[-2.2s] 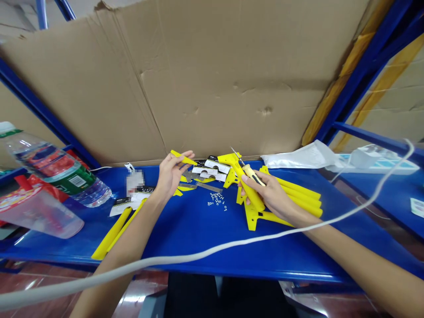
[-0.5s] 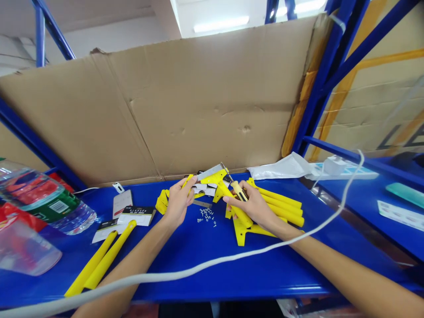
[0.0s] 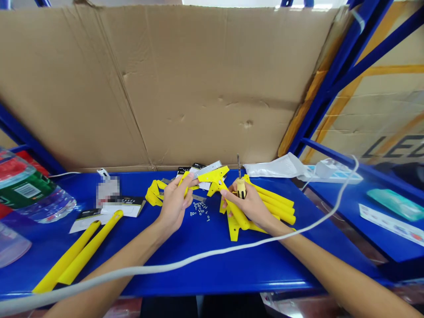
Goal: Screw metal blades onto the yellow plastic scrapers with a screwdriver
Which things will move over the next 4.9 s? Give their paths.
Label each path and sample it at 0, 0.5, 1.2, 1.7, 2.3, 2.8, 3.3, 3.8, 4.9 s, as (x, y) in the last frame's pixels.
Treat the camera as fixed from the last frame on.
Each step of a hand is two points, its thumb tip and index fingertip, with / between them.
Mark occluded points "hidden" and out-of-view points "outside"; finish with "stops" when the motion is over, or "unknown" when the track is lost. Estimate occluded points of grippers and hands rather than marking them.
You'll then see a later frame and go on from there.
yellow and black screwdriver: (241, 185) (240, 187) (248, 182) (246, 183) (242, 186) (242, 185) (241, 185) (231, 193) (235, 189)
yellow plastic scraper: (232, 204) (234, 210) (243, 215) (243, 217) (243, 221) (244, 220) (244, 220) (244, 227) (239, 223)
yellow plastic clamp plate: (184, 181) (188, 184) (199, 193) (197, 182) (194, 188) (202, 176) (203, 188) (215, 190) (216, 199)
metal scraper blade: (209, 169) (214, 173) (222, 189) (219, 192) (217, 197) (217, 195) (218, 194) (206, 218) (212, 196)
left hand: (197, 173)/(195, 179) (200, 175)/(200, 182) (217, 193)/(213, 197) (203, 178)/(200, 182) (204, 177)/(201, 176) (203, 179)/(200, 177) (205, 178)/(206, 179) (221, 202)/(216, 199) (220, 195)/(223, 197)
right hand: (218, 192)/(232, 192) (216, 197)/(230, 193) (220, 193)/(241, 191) (220, 195)/(239, 191) (217, 199)/(237, 193) (218, 197)/(236, 193) (217, 198)/(235, 193) (213, 213)/(224, 205) (214, 207)/(224, 202)

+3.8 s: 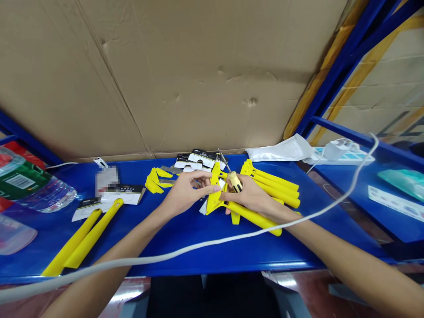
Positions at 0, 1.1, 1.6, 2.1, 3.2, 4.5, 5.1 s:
yellow and black screwdriver: (233, 178) (237, 174) (238, 174) (240, 173) (250, 167) (250, 167) (240, 175)
yellow plastic scraper: (246, 212) (241, 208) (242, 208) (244, 208) (242, 199) (237, 201) (237, 214)
yellow plastic clamp plate: (215, 176) (216, 185) (216, 185) (218, 184) (224, 172) (221, 172) (217, 184)
metal scraper blade: (206, 204) (212, 182) (213, 181) (215, 180) (225, 165) (221, 167) (215, 179)
left hand: (221, 188)/(216, 185) (220, 181)/(223, 183) (220, 183)/(217, 180) (222, 182)/(220, 179) (214, 172)/(213, 171) (203, 182)/(199, 184) (212, 190)/(208, 189)
right hand: (214, 199)/(225, 190) (215, 193)/(225, 188) (217, 190)/(229, 183) (216, 192)/(231, 183) (224, 175)/(231, 174) (222, 177)/(242, 175) (214, 192)/(233, 182)

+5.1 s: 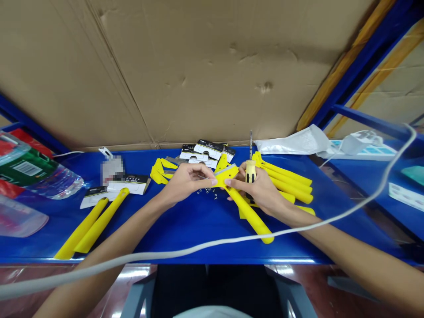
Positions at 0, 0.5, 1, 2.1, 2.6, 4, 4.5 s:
yellow and black screwdriver: (250, 167) (249, 168) (249, 167) (243, 171) (243, 171) (275, 156) (293, 154)
yellow plastic scraper: (246, 208) (245, 209) (249, 208) (249, 210) (248, 211) (250, 199) (253, 190)
yellow plastic clamp plate: (225, 176) (222, 179) (222, 178) (217, 188) (221, 183) (241, 157) (251, 147)
metal scraper blade: (223, 170) (221, 174) (221, 173) (213, 184) hidden hidden hidden
left hand: (220, 183)/(215, 180) (217, 187)/(214, 174) (216, 186)/(215, 175) (214, 171)/(213, 174) (219, 186)/(230, 188) (246, 179)/(246, 157) (249, 175)/(261, 148)
right hand: (223, 184)/(242, 175) (222, 187)/(241, 178) (223, 185)/(243, 178) (222, 194)/(238, 181) (220, 194)/(238, 182) (245, 161)/(265, 166) (258, 155)/(277, 159)

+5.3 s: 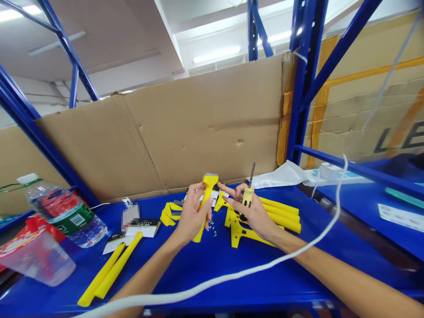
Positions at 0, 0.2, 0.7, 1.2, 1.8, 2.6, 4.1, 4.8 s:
yellow and black screwdriver: (248, 194) (248, 191) (231, 204) (217, 232) (207, 204) (202, 183) (213, 222) (197, 184)
yellow plastic scraper: (204, 206) (179, 197) (173, 201) (176, 205) (176, 206) (184, 212) (180, 210) (187, 218)
yellow plastic clamp plate: (211, 180) (189, 171) (182, 178) (184, 183) (185, 183) (191, 189) (191, 186) (199, 194)
metal scraper blade: (211, 175) (190, 166) (183, 173) (185, 178) (185, 179) hidden (191, 182) hidden
left hand: (213, 198)/(208, 186) (185, 188)/(181, 176) (178, 195)/(176, 182) (182, 197)/(181, 185) (181, 197)/(180, 186) (189, 201)/(189, 190) (184, 199)/(185, 187) (194, 205)/(195, 195)
right hand: (227, 199)/(239, 197) (230, 191)/(239, 194) (218, 208)/(224, 214) (213, 238)/(217, 241) (206, 208)/(201, 208) (199, 190)/(203, 192) (213, 230)/(216, 231) (191, 191)/(196, 193)

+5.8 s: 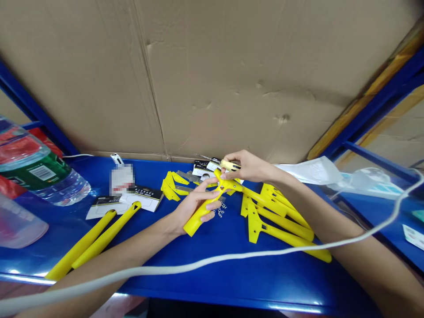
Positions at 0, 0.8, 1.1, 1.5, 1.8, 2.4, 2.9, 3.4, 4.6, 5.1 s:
yellow and black screwdriver: (226, 165) (240, 154) (264, 153) (266, 156) (261, 158) (257, 160) (246, 152) (246, 148) (252, 152) (249, 153)
yellow plastic scraper: (207, 205) (202, 196) (198, 195) (200, 196) (200, 197) (202, 197) (197, 191) (196, 190) (199, 196) (200, 197)
yellow plastic clamp plate: (227, 181) (219, 172) (216, 169) (218, 170) (218, 170) (219, 170) (211, 163) (210, 162) (215, 166) (216, 169)
metal scraper blade: hidden (221, 167) (218, 164) (220, 164) (220, 164) (222, 165) (213, 159) (212, 157) (216, 161) (218, 163)
left hand: (221, 193)/(219, 179) (213, 184)/(211, 171) (210, 182)/(208, 169) (211, 182)/(208, 168) (212, 183)/(209, 170) (215, 186)/(212, 171) (209, 179)/(205, 163) (206, 176)/(203, 158) (211, 181)/(207, 164) (213, 183)/(209, 165)
right hand: (221, 177)/(225, 174) (235, 166)/(239, 162) (265, 161)/(262, 152) (263, 162)/(261, 156) (257, 164)/(256, 159) (251, 162)/(255, 155) (246, 158)/(245, 147) (247, 153)/(244, 150) (246, 154)/(243, 150) (246, 160)/(242, 145)

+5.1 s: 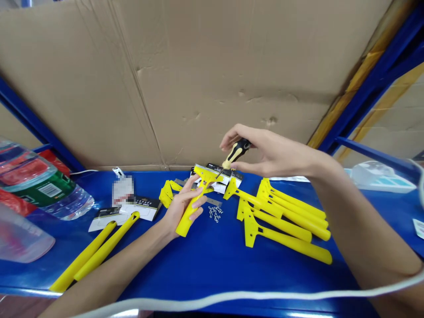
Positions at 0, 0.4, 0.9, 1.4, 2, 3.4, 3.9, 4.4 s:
yellow and black screwdriver: (231, 158) (230, 159) (228, 157) (232, 159) (227, 159) (264, 235) hidden hidden
yellow plastic scraper: (193, 203) (193, 203) (192, 202) (192, 201) (191, 201) (184, 192) (179, 188) (186, 194)
yellow plastic clamp plate: (207, 175) (207, 174) (205, 173) (204, 173) (204, 173) (196, 163) (192, 159) (195, 163)
metal scraper blade: (209, 170) (208, 169) (206, 169) (206, 168) (205, 168) (197, 158) (193, 153) (192, 156)
left hand: (204, 189)/(202, 172) (203, 189)/(202, 172) (202, 187)/(200, 171) (200, 187)/(198, 170) (201, 186)/(198, 170) (190, 179)/(189, 163) (185, 180)/(185, 158) (194, 184)/(194, 166)
right hand: (228, 165)/(224, 151) (227, 167)/(221, 146) (223, 164)/(225, 158) (226, 163)/(229, 158) (226, 166)/(225, 161) (248, 250)/(232, 244) unknown

